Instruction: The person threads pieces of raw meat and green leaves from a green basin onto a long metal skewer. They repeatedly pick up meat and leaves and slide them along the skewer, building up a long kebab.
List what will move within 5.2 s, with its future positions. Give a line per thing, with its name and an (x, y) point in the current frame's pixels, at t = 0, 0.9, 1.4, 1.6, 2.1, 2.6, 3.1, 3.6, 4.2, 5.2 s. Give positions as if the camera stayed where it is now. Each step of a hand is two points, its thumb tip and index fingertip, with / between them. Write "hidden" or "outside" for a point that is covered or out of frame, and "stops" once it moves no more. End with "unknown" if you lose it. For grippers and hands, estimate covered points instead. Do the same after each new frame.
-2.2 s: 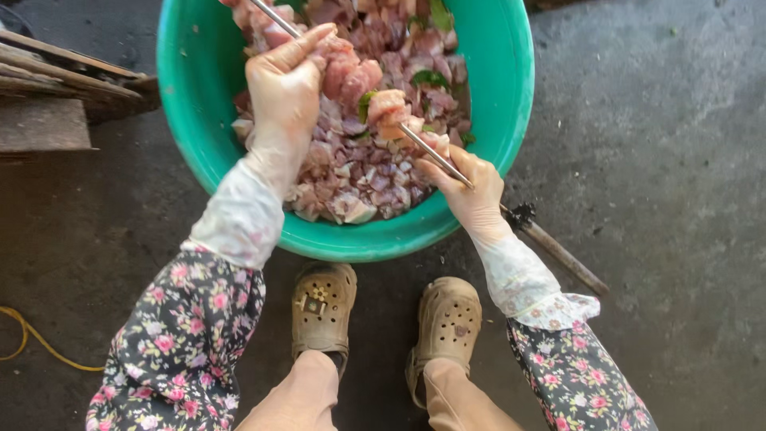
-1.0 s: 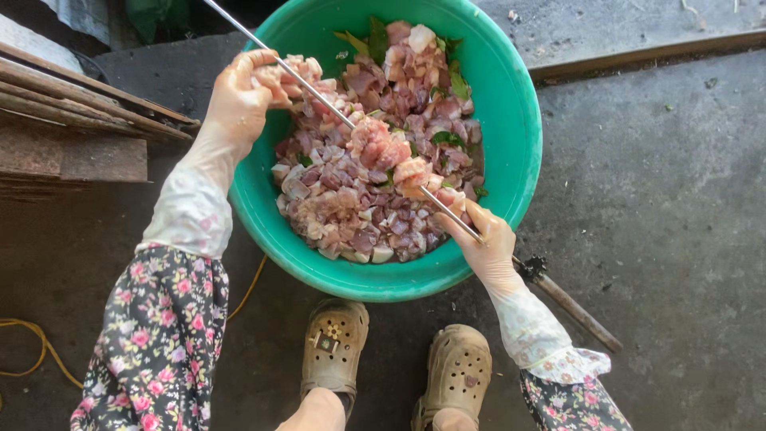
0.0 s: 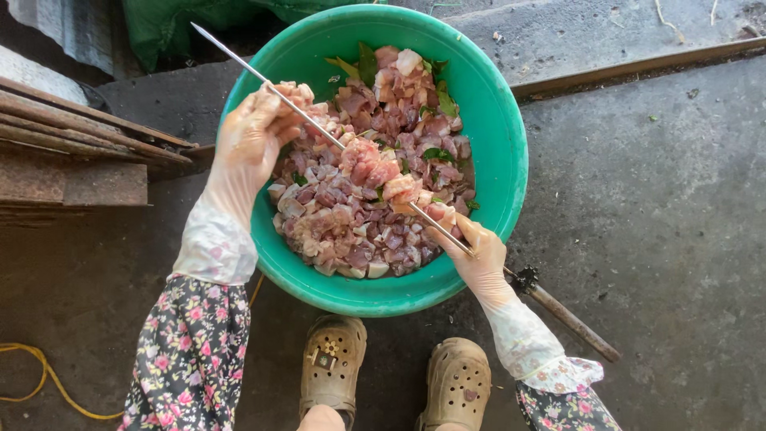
fatty raw meat chunk: (278, 108) (318, 108) (298, 137) (302, 150) (277, 114) (254, 106) (344, 145) (333, 153) (341, 157) (339, 150)
left hand: (273, 88)/(286, 86) (317, 121)/(335, 91) (297, 144)/(304, 134) (310, 148)/(311, 142) (277, 101)/(286, 100) (263, 103)/(263, 90) (340, 146)/(349, 128) (291, 192)/(292, 186) (258, 148)/(270, 143) (297, 196)/(303, 185)

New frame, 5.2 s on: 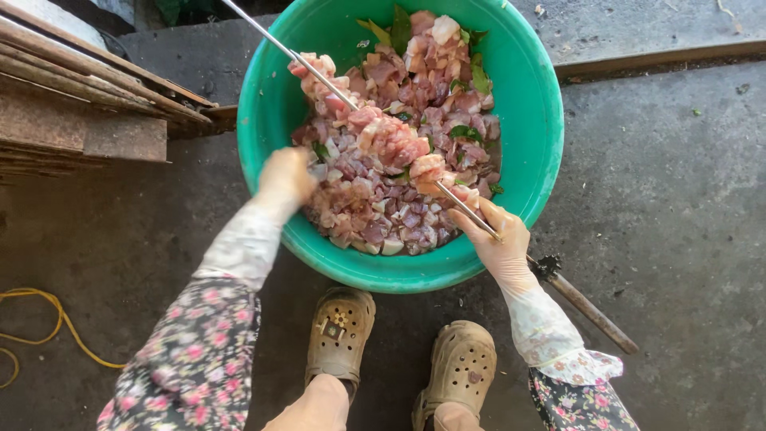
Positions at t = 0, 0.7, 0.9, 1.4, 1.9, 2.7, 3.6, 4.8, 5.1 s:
pink raw meat chunk: hidden (284, 51) (297, 50) (343, 116) (343, 113) (348, 103) hidden hidden hidden
pink raw meat chunk: hidden hidden hidden hidden hidden (288, 44) (337, 107) (344, 112) (339, 116)
left hand: (316, 167)/(323, 156) (285, 60)/(293, 46) (291, 59)/(294, 40) (333, 82)/(333, 92) (367, 227)/(364, 226) (286, 56)/(295, 33) (376, 231)/(379, 232) (287, 56)/(295, 38) (288, 64)/(295, 45)
right hand: (451, 215)/(460, 194) (448, 214)/(460, 202) (451, 215)/(461, 192) (443, 218)/(461, 218) (446, 220)/(460, 215) (445, 205)/(460, 200) (448, 216)/(462, 205) stops

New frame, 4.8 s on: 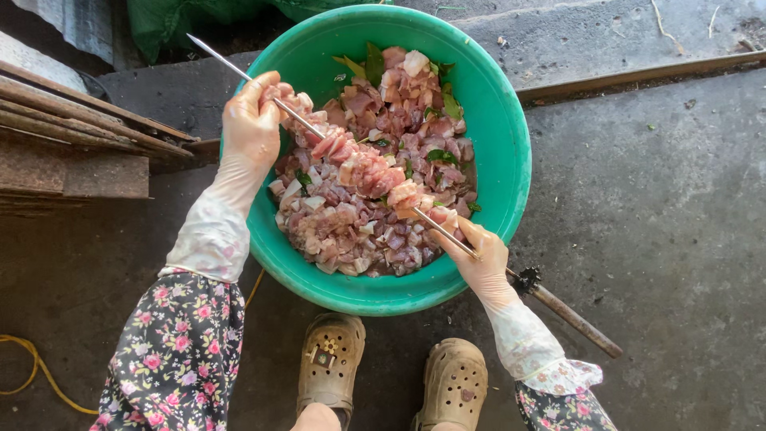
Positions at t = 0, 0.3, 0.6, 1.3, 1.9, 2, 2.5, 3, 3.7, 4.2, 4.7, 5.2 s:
pink raw meat chunk: (273, 96) (278, 100) (330, 132) (313, 130) (307, 129) (308, 132) (322, 131) hidden hidden hidden hidden hidden
raw meat chunk with small leaf: hidden hidden hidden hidden (320, 198) (315, 191) (274, 95) (298, 110) (303, 125) (311, 128) hidden hidden
fatty raw meat chunk: hidden hidden hidden hidden hidden hidden hidden hidden hidden (257, 98) (280, 97) (309, 112)
left hand: (274, 94)/(280, 76) (275, 100)/(281, 83) (316, 143)/(329, 107) (312, 192)/(318, 190) (314, 200)/(316, 190) (310, 191)/(311, 183) (265, 88)/(271, 81) (301, 121)/(306, 92) (316, 189)/(319, 187) (263, 105)/(267, 96) (249, 79)/(287, 83) (288, 116)/(311, 125)

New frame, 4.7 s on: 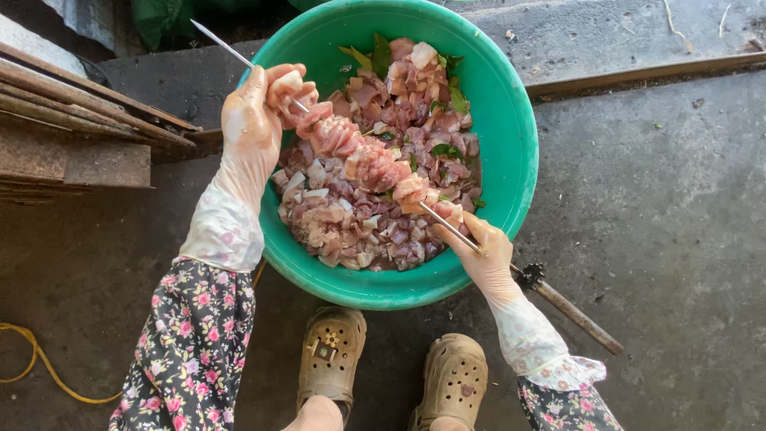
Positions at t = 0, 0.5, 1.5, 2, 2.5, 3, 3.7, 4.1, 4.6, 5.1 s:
long two-pronged metal skewer with meat: (409, 193) (409, 189) (402, 198) (400, 197) (413, 211) (423, 167) (474, 116) (464, 126) (448, 162) (411, 177)
fatty raw meat chunk: (285, 87) (314, 103) (305, 118) hidden hidden hidden hidden hidden hidden hidden
left hand: (254, 68)/(292, 73) (293, 107)/(316, 116) (278, 111)/(290, 92) (302, 93)/(303, 110) (378, 172)/(385, 185) (296, 120)/(305, 120) (450, 146)/(435, 127) (383, 187)/(361, 179) (422, 229)/(419, 226) (344, 219)/(345, 200)
right hand: (437, 232)/(446, 212) (437, 230)/(443, 213) (439, 224)/(450, 223) (435, 235)/(446, 229) (445, 241)/(446, 228) (468, 217)/(490, 213) (499, 178)/(522, 186) (495, 187)/(528, 196) (464, 212)/(496, 221) (452, 223)/(463, 227)

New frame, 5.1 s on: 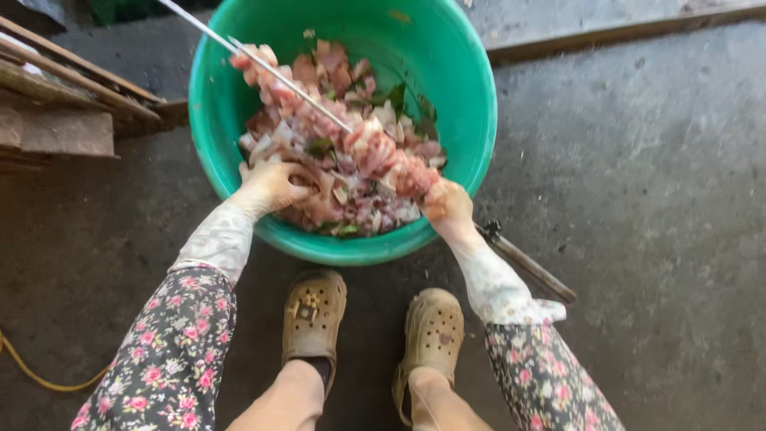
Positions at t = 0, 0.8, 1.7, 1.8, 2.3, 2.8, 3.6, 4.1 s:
long green leaf: hidden hidden (233, 45) (245, 54) (243, 57) (249, 68) (330, 110) (329, 124)
pink raw meat chunk: hidden hidden hidden hidden (237, 131) (207, 48) (313, 114) (313, 121)
left hand: (313, 194)/(313, 176) (269, 138)/(267, 128) (241, 69)/(228, 59) (275, 133)/(260, 124) (246, 143)/(239, 127) (215, 53)/(209, 37) (311, 136)/(292, 77) (280, 160)/(279, 162)

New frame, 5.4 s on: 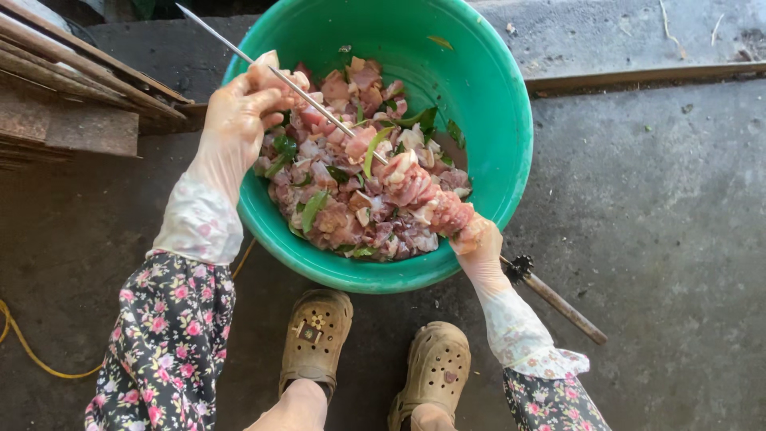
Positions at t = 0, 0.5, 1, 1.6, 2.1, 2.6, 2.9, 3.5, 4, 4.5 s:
long green leaf: (373, 148) (376, 150) (410, 152) (401, 155) (405, 156) stops
fatty raw meat chunk: (266, 72) (286, 75) (379, 141) (369, 143) (373, 143) (375, 142) (373, 142) hidden hidden hidden
pink raw meat chunk: hidden hidden hidden hidden (315, 157) (268, 78) (259, 57) (372, 139) (365, 143) (368, 145)
left hand: (272, 83)/(275, 73) (290, 79)/(295, 71) (369, 151)/(388, 132) (351, 187)/(340, 178) (312, 152)/(319, 150) (272, 89)/(273, 72) (268, 73)/(265, 48) (365, 159)/(379, 121) (324, 155)/(317, 128) (355, 162)/(358, 135)

